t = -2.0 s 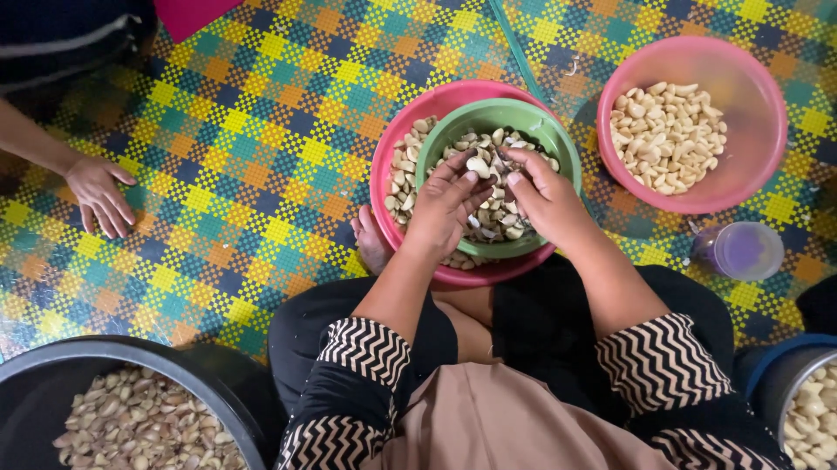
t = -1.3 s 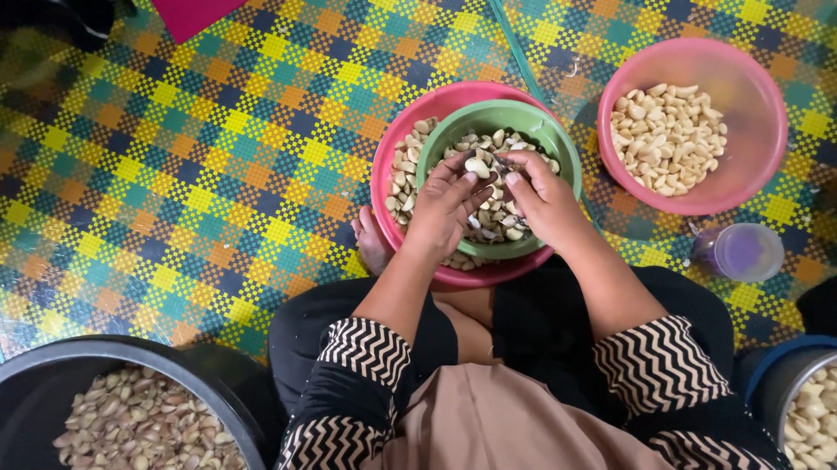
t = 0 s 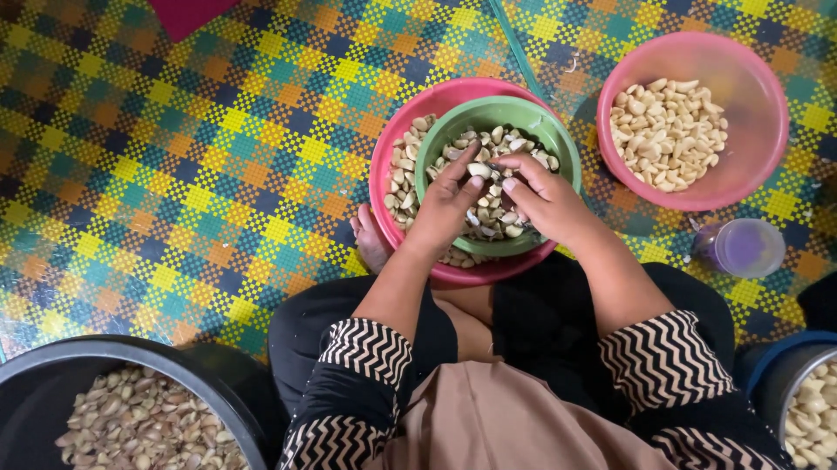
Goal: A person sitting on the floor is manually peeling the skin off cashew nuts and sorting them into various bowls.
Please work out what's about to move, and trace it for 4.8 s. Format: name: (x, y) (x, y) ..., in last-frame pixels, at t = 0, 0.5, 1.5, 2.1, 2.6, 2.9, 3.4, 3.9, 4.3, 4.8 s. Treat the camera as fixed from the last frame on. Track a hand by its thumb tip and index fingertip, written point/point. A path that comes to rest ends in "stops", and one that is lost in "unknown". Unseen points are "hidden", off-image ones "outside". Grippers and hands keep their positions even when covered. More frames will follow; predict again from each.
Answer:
small dark peeling knife: (506, 170) (503, 171) (647, 119) (527, 159) (535, 168) (520, 170) (501, 173) (497, 172) (505, 161) (497, 171)
cashew nut: hidden hidden hidden hidden (510, 173) (494, 175) (481, 169) (480, 167) (488, 166) (481, 172)
left hand: (475, 177)/(472, 142) (476, 180)/(474, 144) (470, 204)/(495, 165) (499, 249)/(488, 249) (491, 183)/(498, 161) (489, 182)/(491, 169) (478, 175)/(477, 161) stops
right hand: (511, 184)/(496, 164) (503, 191)/(492, 169) (632, 128)/(643, 98) (532, 169)/(534, 156) (509, 183)/(515, 155) (496, 191)/(502, 160) (500, 193)/(492, 160) (502, 184)/(489, 158) (513, 172)/(497, 148) (510, 183)/(493, 158)

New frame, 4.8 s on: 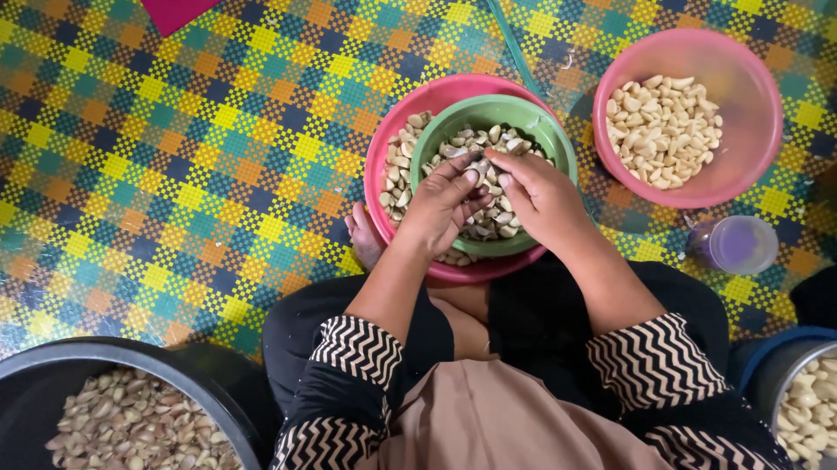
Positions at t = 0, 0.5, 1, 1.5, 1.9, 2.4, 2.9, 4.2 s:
small dark peeling knife: (494, 167) (521, 162) (500, 175) (498, 174) (493, 172) (498, 161) (510, 156) (520, 149)
right hand: (507, 180)/(490, 154) (513, 173)/(515, 153) (490, 189)/(485, 165) (495, 187)/(483, 159) (492, 181)/(484, 161) (499, 169)/(494, 154) (509, 166)/(503, 145) (519, 159)/(510, 141)

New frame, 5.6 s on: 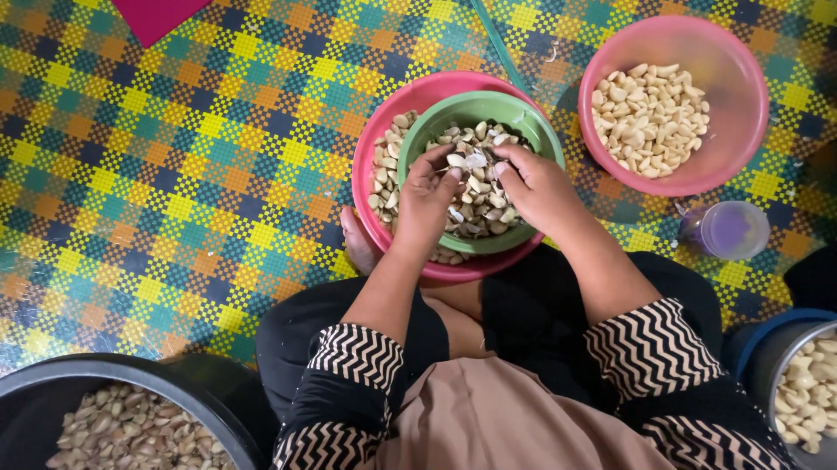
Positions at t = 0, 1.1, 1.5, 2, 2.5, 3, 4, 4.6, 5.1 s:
small dark peeling knife: (498, 161) (484, 162) (492, 164) (493, 157) (485, 166) (485, 164) (484, 164) (481, 165) (488, 167)
right hand: (500, 172)/(494, 153) (487, 174)/(475, 156) (494, 176)/(481, 152) (498, 165)/(484, 149) (485, 179)/(473, 159) (492, 175)/(478, 158) (491, 174)/(477, 157) (491, 179)/(475, 159) (487, 184)/(477, 154)

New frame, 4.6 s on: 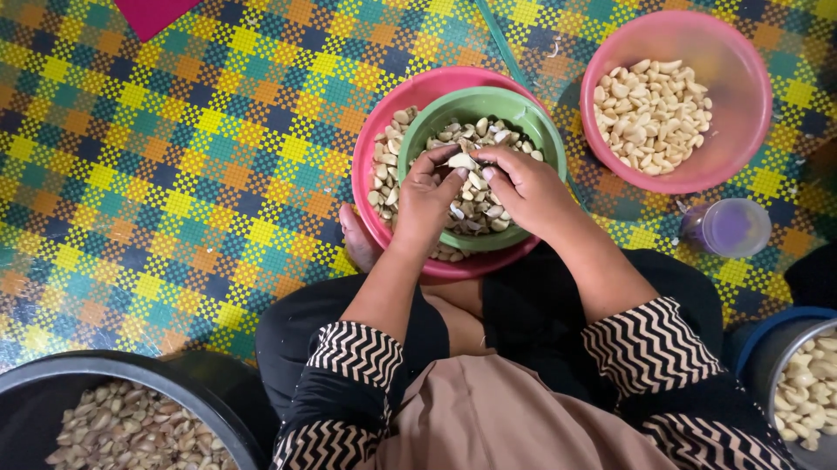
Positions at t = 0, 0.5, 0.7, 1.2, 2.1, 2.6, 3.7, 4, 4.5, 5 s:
small dark peeling knife: (483, 162) (490, 163) (485, 162) (503, 157) (484, 163) (486, 165) (484, 163) (491, 158) (486, 163) (484, 163)
left hand: (466, 172)/(456, 148) (463, 173)/(456, 147) (460, 172)/(458, 147) (453, 168)/(454, 149) (457, 167)/(451, 144) (455, 165)/(447, 146) (453, 168)/(444, 144) (450, 164)/(446, 142) (457, 168)/(450, 144) (457, 166)/(456, 143)

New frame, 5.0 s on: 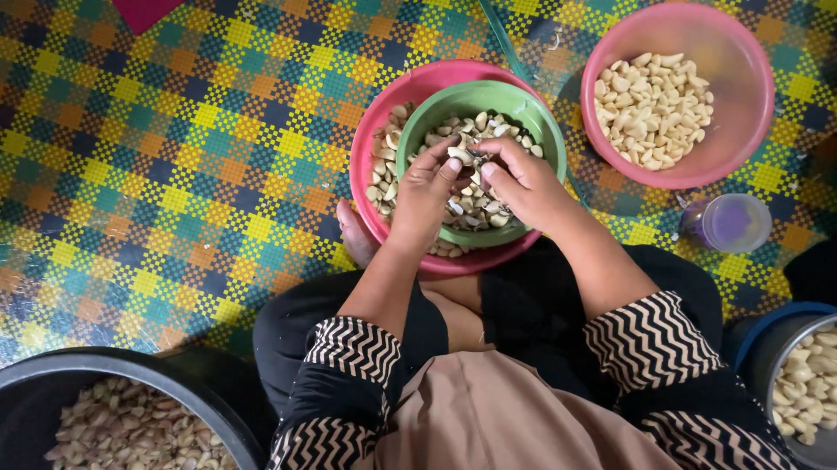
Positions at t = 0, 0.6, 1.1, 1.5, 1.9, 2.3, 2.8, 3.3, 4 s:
small dark peeling knife: (484, 157) (482, 157) (491, 143) (606, 98) (644, 78) (600, 101) (561, 121) (518, 116) (490, 149)
cashew nut: (459, 154) (461, 154) (474, 163) hidden hidden hidden hidden hidden hidden
cashew nut: hidden hidden hidden hidden hidden hidden hidden (470, 167) (462, 151)
left hand: (456, 160)/(455, 136) (461, 163)/(458, 138) (474, 175)/(470, 149) (576, 362)/(569, 345) unknown
right hand: (489, 167)/(476, 151) (486, 170)/(473, 152) (482, 154)/(487, 133) (585, 106)/(611, 57) (625, 97)/(652, 50) (587, 107)/(589, 88) (555, 133)/(557, 110) (526, 128)/(517, 112) (485, 176)/(481, 134)

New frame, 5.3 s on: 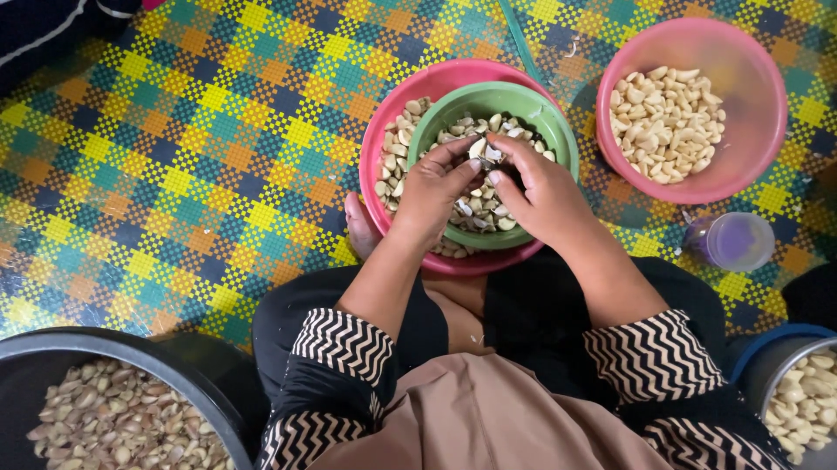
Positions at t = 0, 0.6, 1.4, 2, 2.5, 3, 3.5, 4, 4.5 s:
green plastic bowl: (494, 164) (494, 164) (494, 164) (494, 164) (496, 162) (496, 152) (502, 143) stops
small dark peeling knife: (497, 159) (512, 143) (503, 154) (526, 139) (574, 116) (572, 132) (510, 175) (481, 180) (501, 173)
cashew nut: (477, 149) (477, 148) (481, 159) (459, 148) hidden hidden hidden hidden hidden
left hand: (477, 163)/(474, 138) (473, 161)/(473, 139) (470, 166)/(477, 149) (446, 153)/(454, 142) (410, 172)/(400, 171) (409, 171)/(400, 129) (449, 157)/(445, 118) (452, 156)/(448, 121) (461, 159)/(460, 127)
right hand: (496, 180)/(490, 144) (517, 155)/(504, 131) (501, 163)/(492, 143) (525, 149)/(523, 134) (563, 126)/(578, 99) (572, 145)/(580, 126) (515, 188)/(511, 164) (490, 196)/(486, 172) (497, 190)/(499, 165)

